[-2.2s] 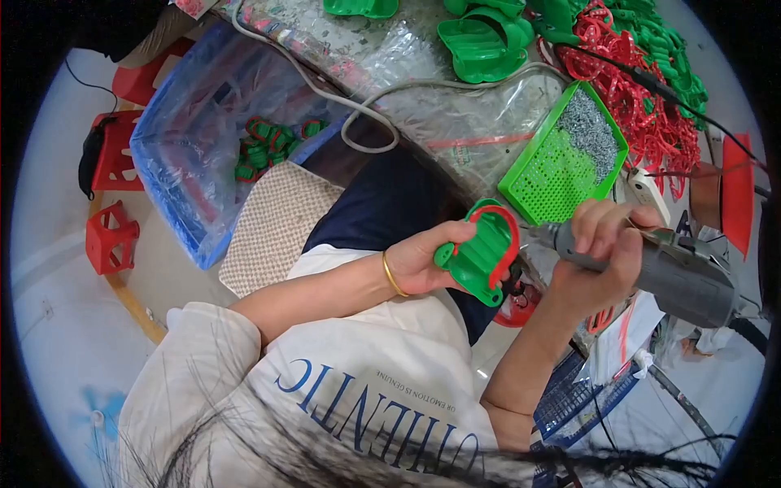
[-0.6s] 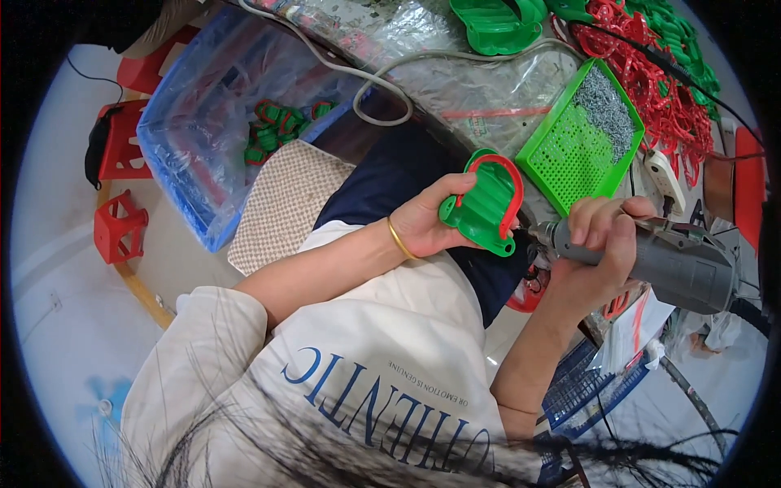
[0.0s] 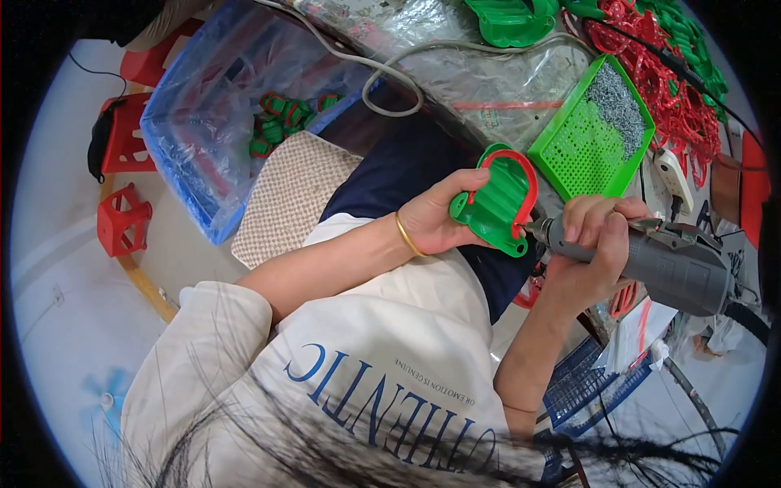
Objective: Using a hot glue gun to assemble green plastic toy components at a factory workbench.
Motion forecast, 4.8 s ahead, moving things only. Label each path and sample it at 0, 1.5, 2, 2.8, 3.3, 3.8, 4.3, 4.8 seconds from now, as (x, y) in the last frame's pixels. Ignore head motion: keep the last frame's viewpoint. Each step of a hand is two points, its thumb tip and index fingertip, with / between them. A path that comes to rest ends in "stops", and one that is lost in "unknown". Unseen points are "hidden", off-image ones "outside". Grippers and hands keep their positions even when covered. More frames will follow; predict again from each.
gray electric screwdriver: (654, 261) (667, 185) (681, 178) (719, 217) (714, 228) (666, 230) (646, 222) (641, 222)
green toy jaw with red trim: hidden (504, 208) (497, 198) (495, 206) (487, 207) (490, 204) (489, 211) (487, 210)
right hand: (613, 214)/(620, 193) (626, 164)/(629, 153) (644, 163)/(621, 145) (678, 165)/(681, 156) (682, 172)/(686, 153) (616, 182)/(623, 150) (579, 175)/(589, 140) (583, 174)/(591, 139)

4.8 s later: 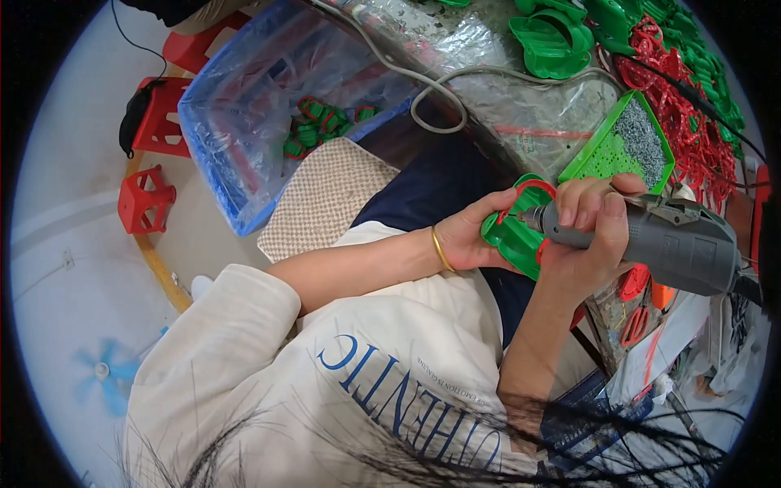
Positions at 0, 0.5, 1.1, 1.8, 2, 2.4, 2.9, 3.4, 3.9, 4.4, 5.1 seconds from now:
gray electric screwdriver: (657, 240) (650, 237) (645, 234) (640, 228) (638, 228) (635, 231) (640, 242) (757, 264) (758, 237) hidden hidden
green toy jaw with red trim: (517, 229) (518, 227) (517, 222) (517, 223) (515, 223) (513, 223) (512, 226) (403, 146) hidden hidden hidden
green plastic toy jaw: outside outside outside outside outside outside outside outside outside outside (557, 234)
left hand: (511, 187)/(544, 202) (509, 183)/(544, 199) (506, 178)/(544, 195) (508, 181)/(540, 192) (508, 184)/(537, 195) (506, 184)/(536, 195) (505, 194)/(533, 202) (377, 121)/(426, 124) (342, 84)/(334, 69) (430, 18)/outside (509, 215)/(527, 221)
right hand: (609, 197)/(617, 167) (609, 197)/(617, 167) (610, 198)/(615, 165) (609, 196)/(610, 167) (607, 194)/(609, 165) (593, 194)/(600, 170) (591, 202)/(597, 187) (724, 223)/(732, 193) (735, 221)/(732, 209) (679, 255)/(703, 237) (584, 241)/(591, 206)

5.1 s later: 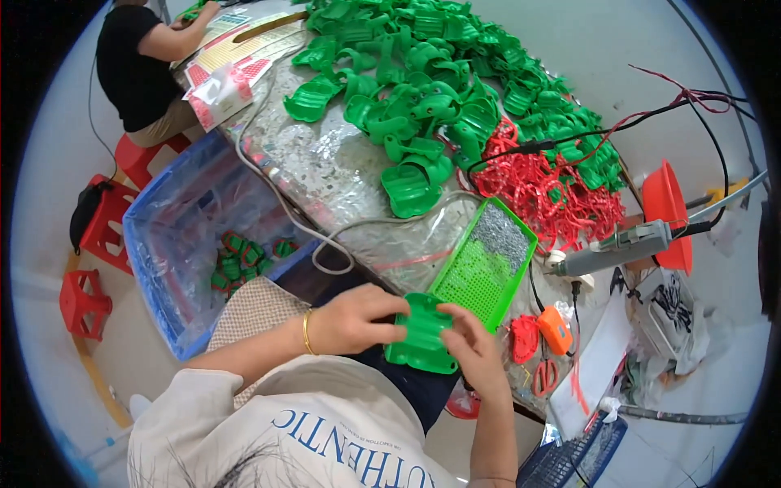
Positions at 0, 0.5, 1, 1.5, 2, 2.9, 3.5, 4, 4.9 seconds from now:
green plastic toy jaw: (422, 333) (396, 300) (379, 307) (377, 297) (367, 288) (432, 303) (455, 317) (448, 317) (439, 329)
red U-shaped toy teeth strip: hidden hidden hidden hidden (466, 263) (459, 281) (476, 299) (468, 293) (465, 297)
left hand: (387, 328)/(400, 330) (376, 277)/(410, 280) (362, 283)/(401, 288) (361, 274)/(397, 278) (350, 261)/(392, 266) (414, 282)/(445, 280) (446, 314)/(458, 280) (445, 317)/(454, 278) (431, 313)/(458, 303)
right hand: (451, 331)/(453, 305) (435, 306)/(444, 280) (476, 189)/(488, 180) (491, 182)/(499, 179) (469, 220)/(466, 210) (467, 316)/(470, 313) (481, 312)/(480, 310) (475, 309)/(475, 307) (470, 321)/(477, 308)

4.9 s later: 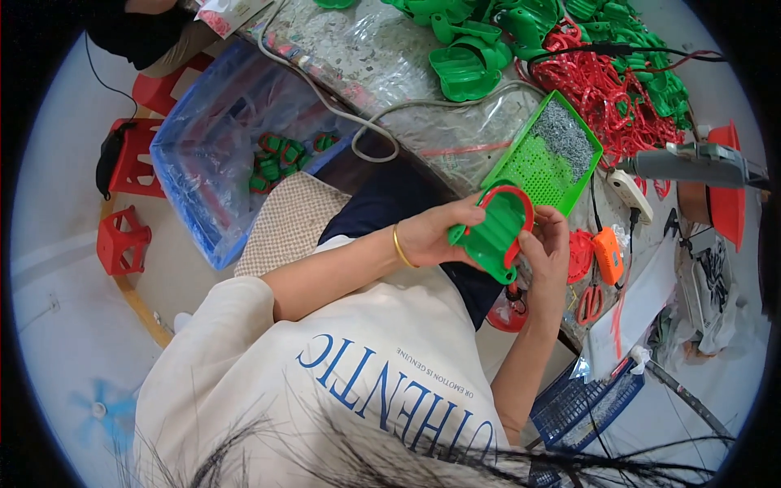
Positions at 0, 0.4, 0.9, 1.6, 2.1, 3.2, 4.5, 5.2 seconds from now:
gray electric screwdriver: (686, 166) (686, 166) (686, 177) (667, 222) (657, 218) (598, 188) (598, 198) (570, 198)
green plastic toy jaw: (492, 231) (475, 240) (478, 253) (465, 243) stops
red U-shaped toy teeth strip: (522, 198) (506, 209) (507, 222) (491, 212) stops
left hand: (485, 211)/(515, 204) (459, 218)/(502, 222) (468, 232)/(504, 247) (452, 220)/(492, 233) (448, 218)/(488, 230) (450, 215)/(488, 227) (449, 210)/(488, 225) (452, 218)/(488, 227)
right hand: (525, 227)/(534, 213) (618, 232)/(624, 221) (682, 172)/(683, 130) (683, 259)/(661, 176) (695, 266)/(666, 182) (571, 163)/(578, 157) (580, 177)/(587, 167) (551, 177)/(559, 166)

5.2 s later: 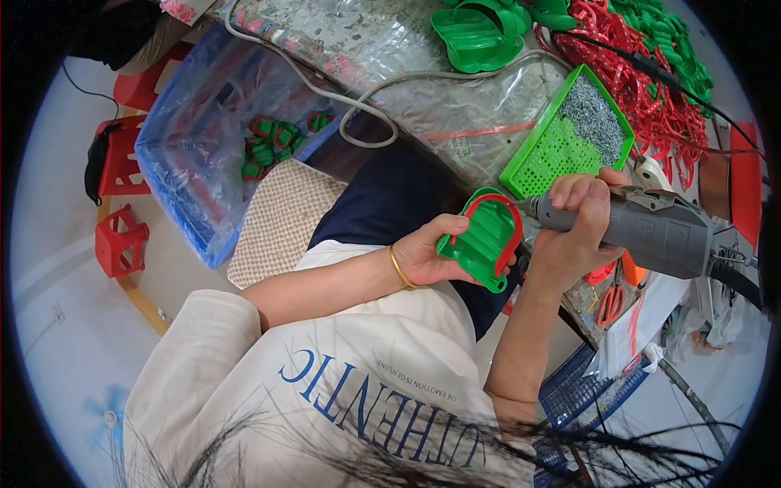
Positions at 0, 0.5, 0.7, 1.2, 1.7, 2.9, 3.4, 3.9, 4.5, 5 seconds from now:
gray electric screwdriver: (635, 227) (621, 259) (623, 260) (661, 213) (628, 186) (606, 306) (589, 309) (609, 335) (650, 222) (637, 219)
green plastic toy jaw: (481, 240) (480, 245) (480, 246) (476, 241) (477, 236) (472, 231) (475, 237) (477, 243) (470, 228) (470, 229)
red U-shaped toy teeth strip: (508, 203) (505, 208) (505, 210) (503, 203) (504, 198) (497, 191) (500, 197) (503, 203) (497, 192) (496, 193)
left hand: (466, 217)/(507, 224) (469, 233)/(502, 213) (471, 246)/(497, 207) (459, 215)/(503, 228) (461, 213)/(505, 224) (457, 207)/(498, 215) unknown
right hand: (595, 179)/(603, 163) (592, 205)/(603, 195) (596, 205)/(610, 197) (621, 164)/(629, 152) (593, 146)/(598, 141) (589, 251)/(601, 223) (581, 253)/(593, 233) (576, 278)/(592, 259) (612, 178)/(618, 169) (601, 181)/(607, 173)

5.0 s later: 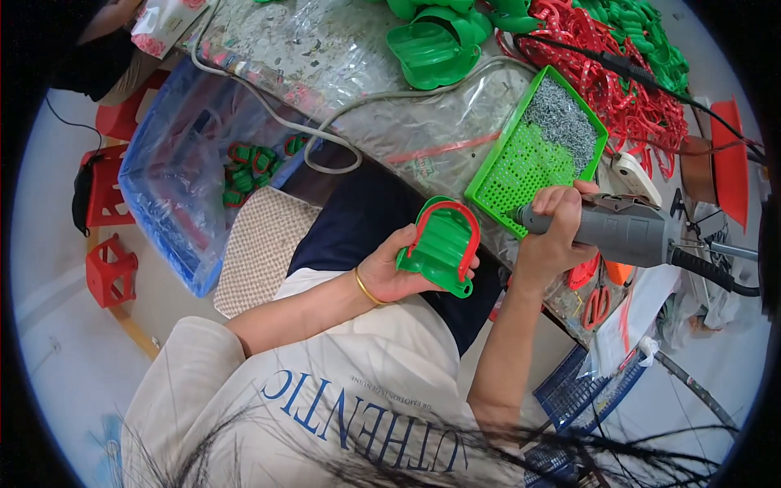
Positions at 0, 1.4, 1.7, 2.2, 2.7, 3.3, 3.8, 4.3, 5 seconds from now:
gray electric screwdriver: (605, 228) (614, 267) (548, 285) (514, 290) (513, 302) (724, 249) hidden hidden hidden
green plastic toy jaw: (439, 248) (447, 246) (448, 252) (444, 256) (446, 254) (267, 196) hidden hidden hidden
red U-shaped toy teeth strip: (464, 209) (466, 203) (469, 203) (465, 205) (467, 201) (273, 156) hidden hidden hidden
green plastic toy jaw: (428, 57) (428, 57) (428, 57) (428, 57) (428, 57) (428, 57) (428, 57) (391, 94) (590, 74)
left hand: (414, 223)/(466, 231) (429, 212)/(474, 223) (429, 214)/(472, 217) (428, 219)/(469, 221) (432, 213)/(471, 223) (237, 184)/(290, 168) (405, 188)/(459, 206) (438, 165)/(481, 176) (431, 186)/(466, 190)
right hand: (569, 187)/(577, 178) (579, 213)/(588, 182) (515, 219)/(526, 184) (494, 224)/(503, 196) (499, 240)/(513, 201) (703, 226)/(706, 202) (451, 114)/(476, 76) (439, 93)/(449, 82) (559, 98)/(544, 62)

